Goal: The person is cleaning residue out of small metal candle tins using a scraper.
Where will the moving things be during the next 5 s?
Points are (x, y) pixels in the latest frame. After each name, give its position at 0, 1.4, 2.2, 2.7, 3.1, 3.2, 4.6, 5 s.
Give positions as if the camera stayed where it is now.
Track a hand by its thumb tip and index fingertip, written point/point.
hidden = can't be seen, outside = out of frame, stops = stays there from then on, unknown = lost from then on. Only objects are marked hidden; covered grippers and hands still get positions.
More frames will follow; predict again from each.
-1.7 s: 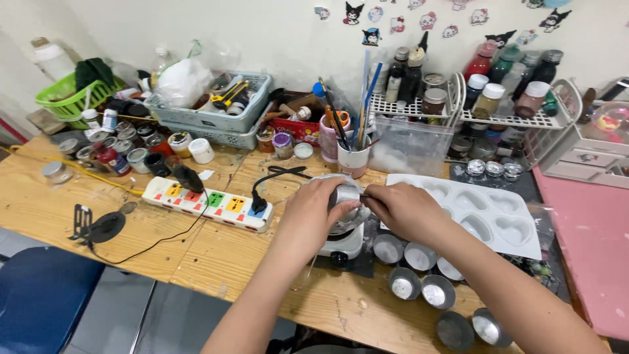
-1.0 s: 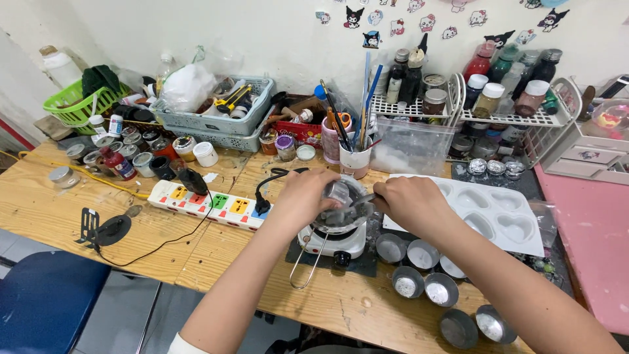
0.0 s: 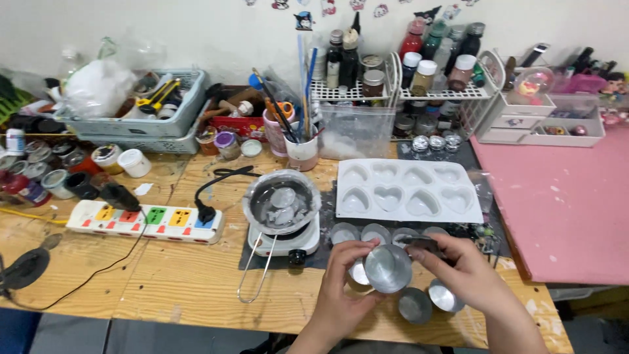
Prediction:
small round metal candle tin: (387, 268) (433, 267) stops
small round metal candle tin: (404, 237) (404, 237) (412, 227) (419, 231) (401, 218) (401, 220) (370, 215) (372, 217)
metal spoon scraper: (425, 244) (483, 256) (491, 256) (453, 239) (449, 229) (445, 227) (378, 212) (380, 213)
left hand: (386, 296)/(371, 251) (396, 251)/(394, 232) (425, 242)/(416, 207) (432, 243)/(431, 206) (375, 201)/(404, 194) (374, 201)/(401, 192) (350, 198)/(370, 204) (352, 201)/(372, 202)
right hand: (419, 257)/(409, 250) (479, 262)/(484, 256) (494, 266)/(481, 257) (441, 242)/(435, 240) (446, 234)/(439, 237) (445, 235)/(440, 231) (400, 229)/(393, 214) (398, 217)/(398, 208)

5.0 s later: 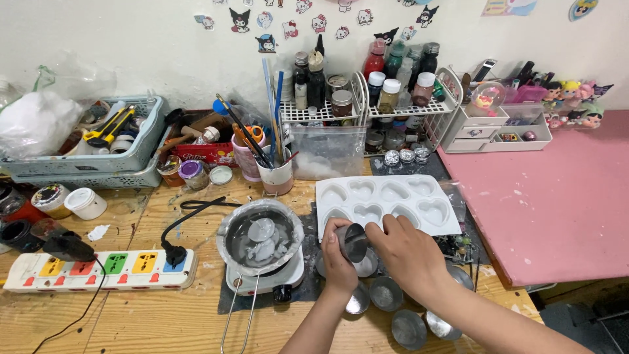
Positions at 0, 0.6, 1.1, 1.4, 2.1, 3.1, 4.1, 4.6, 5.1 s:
small round metal candle tin: (353, 242) (358, 247) (360, 250) (364, 249) (362, 243) (366, 251) (366, 253) (368, 250) (364, 246)
metal spoon scraper: (362, 241) (365, 245) (366, 244) (368, 246) (363, 250) (283, 220) (374, 248) (375, 247) (370, 243)
left hand: (332, 232)/(352, 229) (339, 230)/(358, 235) (343, 234)/(362, 237) (349, 231)/(365, 242) (347, 225)/(365, 237) (343, 227)/(361, 231) (348, 231)/(369, 243) (356, 230)/(371, 245) (349, 229)/(368, 241)
right hand: (380, 244)/(380, 235) (395, 256)/(389, 246) (392, 257)/(384, 249) (393, 259)/(386, 253) (385, 262)/(374, 255) (279, 234)/(304, 210) (403, 262)/(398, 254) (401, 281)/(391, 263) (394, 269)/(385, 261)

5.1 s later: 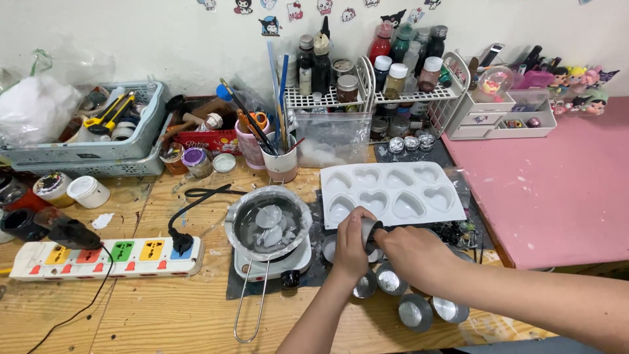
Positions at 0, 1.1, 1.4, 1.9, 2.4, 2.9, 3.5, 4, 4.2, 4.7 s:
small round metal candle tin: (371, 233) hidden hidden (363, 223) (370, 226) (384, 236) (386, 232) (379, 233) (372, 236) (364, 236)
metal spoon scraper: (376, 230) (285, 206) (278, 209) (337, 204) (400, 223) (392, 236) (399, 233) (387, 228) (379, 229) (368, 231)
left hand: (355, 216)/(374, 228) (358, 221)/(369, 222) (364, 221)/(374, 226) (342, 213)/(367, 230) (348, 214)/(374, 239) (362, 217)/(389, 231) (362, 216)/(386, 218) (354, 222)/(378, 217) (350, 224)/(372, 221) (345, 216)/(364, 226)
right hand: (400, 255)/(391, 247) (282, 213)/(305, 203) (271, 224)/(304, 202) (350, 209)/(362, 201) (426, 231)/(421, 221) (424, 252)/(418, 235) (434, 249)/(426, 232) (423, 250)/(413, 232) (408, 248)/(401, 239) (390, 241)/(386, 237)

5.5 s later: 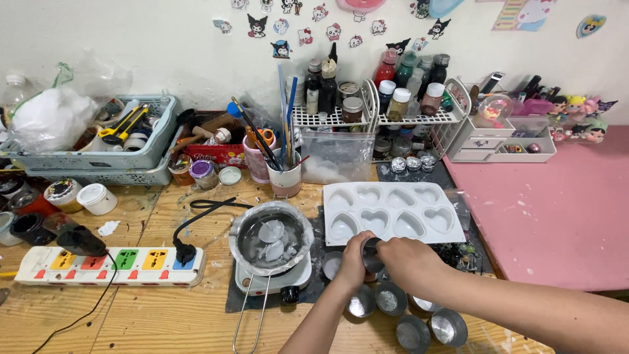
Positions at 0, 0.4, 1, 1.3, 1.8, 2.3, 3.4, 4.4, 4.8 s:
metal spoon scraper: (374, 251) (372, 257) (373, 255) (373, 257) (373, 259) (421, 274) (289, 227) (392, 255) (379, 252)
left hand: (360, 232)/(375, 247) (368, 239)/(379, 260) (355, 240)/(371, 246) (360, 233)/(374, 251) (368, 237)/(380, 255) (357, 225)/(375, 239) (378, 242)/(384, 247) (359, 236)/(386, 233) (350, 238)/(375, 237)
right hand: (398, 267)/(393, 261) (396, 268)/(395, 264) (391, 268)/(390, 268) (397, 273)/(392, 269) (397, 275)/(392, 270) (380, 253)/(393, 273) (289, 240)/(316, 220) (410, 266)/(418, 263) (408, 270)/(406, 256)

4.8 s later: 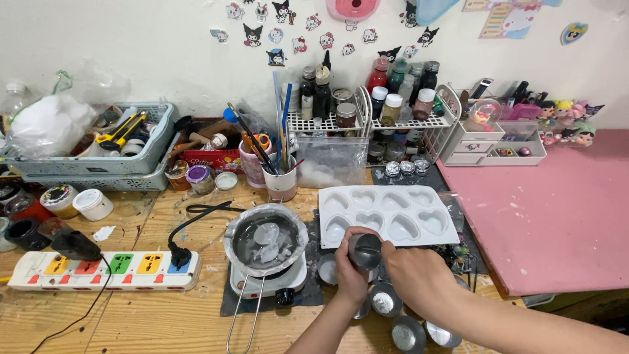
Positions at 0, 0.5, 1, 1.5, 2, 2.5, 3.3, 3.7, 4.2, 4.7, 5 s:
metal spoon scraper: (374, 251) (368, 254) (369, 255) (368, 257) (368, 259) (367, 260) (377, 258) (420, 287) (407, 275) (331, 229) (289, 218)
left hand: (344, 238)/(369, 236) (340, 243)/(364, 245) (357, 237)/(377, 250) (361, 239)/(379, 249) (347, 244)/(369, 245) (360, 237)/(377, 252) (360, 239)/(374, 247) (354, 237)/(366, 244) (349, 233)/(357, 236) (357, 234)/(372, 247) (354, 230)/(370, 243)
right hand: (402, 268)/(399, 255) (394, 274)/(387, 268) (393, 270)/(393, 268) (394, 276)/(393, 275) (393, 276)/(389, 274) (392, 277)/(391, 276) (390, 271)/(387, 271) (377, 267)/(386, 272) (371, 257)/(380, 275) (330, 234)/(339, 249) (292, 229)/(311, 218)

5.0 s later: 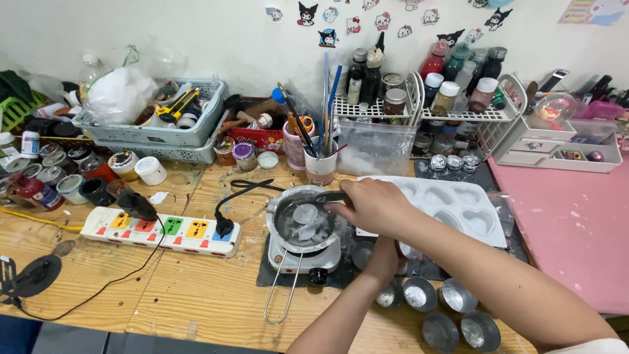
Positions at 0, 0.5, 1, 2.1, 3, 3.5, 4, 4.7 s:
small round metal candle tin: (398, 242) (400, 237) (402, 235) (411, 237) (407, 241) (403, 241) (407, 249) (420, 249)
metal spoon scraper: (329, 198) (421, 222) (421, 238) (432, 248) (418, 247) (409, 245) (413, 244) (424, 249)
left hand: (391, 219)/(407, 233) (382, 218)/(407, 226) (382, 217)/(407, 223) (395, 222)/(416, 224) (386, 226)/(411, 225) (386, 228)/(409, 228) (396, 224)/(418, 239) (409, 227)/(423, 244)
right hand: (332, 208)/(351, 200) (439, 230)/(431, 225) (442, 250)/(442, 240) (449, 260)/(445, 246) (447, 277)/(442, 256) (435, 270)/(430, 257) (434, 267)/(432, 259) (439, 278)/(437, 269)

